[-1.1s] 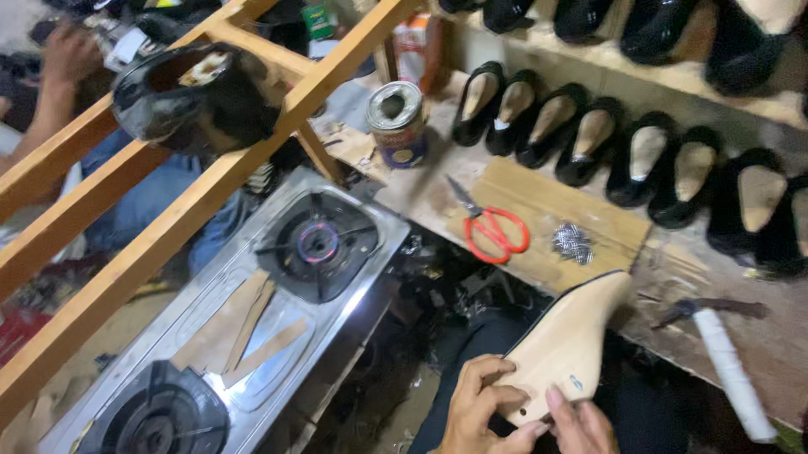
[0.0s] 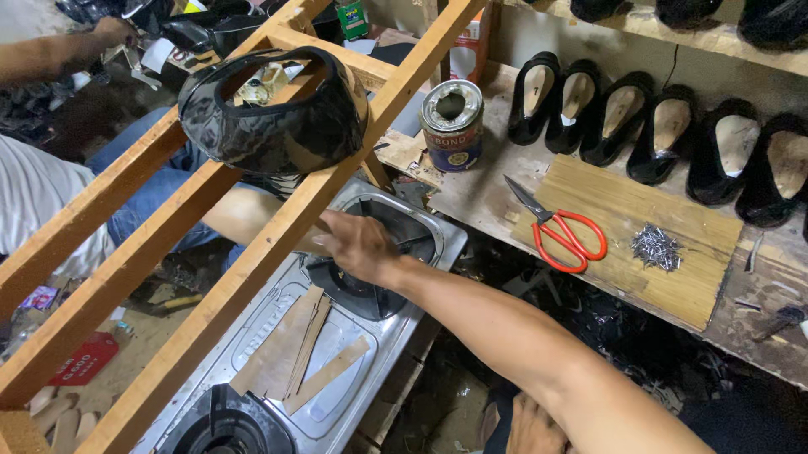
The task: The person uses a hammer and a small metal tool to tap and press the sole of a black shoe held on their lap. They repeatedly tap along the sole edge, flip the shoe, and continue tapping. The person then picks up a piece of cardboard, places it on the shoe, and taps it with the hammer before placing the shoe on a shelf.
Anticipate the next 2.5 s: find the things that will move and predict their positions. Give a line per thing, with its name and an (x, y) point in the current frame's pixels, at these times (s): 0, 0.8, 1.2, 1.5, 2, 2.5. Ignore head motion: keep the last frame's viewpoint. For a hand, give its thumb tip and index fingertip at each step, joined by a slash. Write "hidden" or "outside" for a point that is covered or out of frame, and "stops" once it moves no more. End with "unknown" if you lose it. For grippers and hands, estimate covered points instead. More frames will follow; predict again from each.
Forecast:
beige wooden shoe last: (268, 219) (524, 223) (574, 192) (588, 193) (597, 196) (597, 196)
loose black shoe upper: hidden outside outside outside outside (543, 344)
left hand: (605, 414)/(598, 370) (593, 431)/(594, 413) (593, 426)/(594, 409) (576, 422)/(579, 404) (551, 417)/(555, 401) outside/(564, 443)
right hand: (291, 218)/(289, 196) (538, 227)/(549, 216) (577, 184)/(589, 172) (604, 227)/(614, 189) outside (659, 404)/(638, 357)

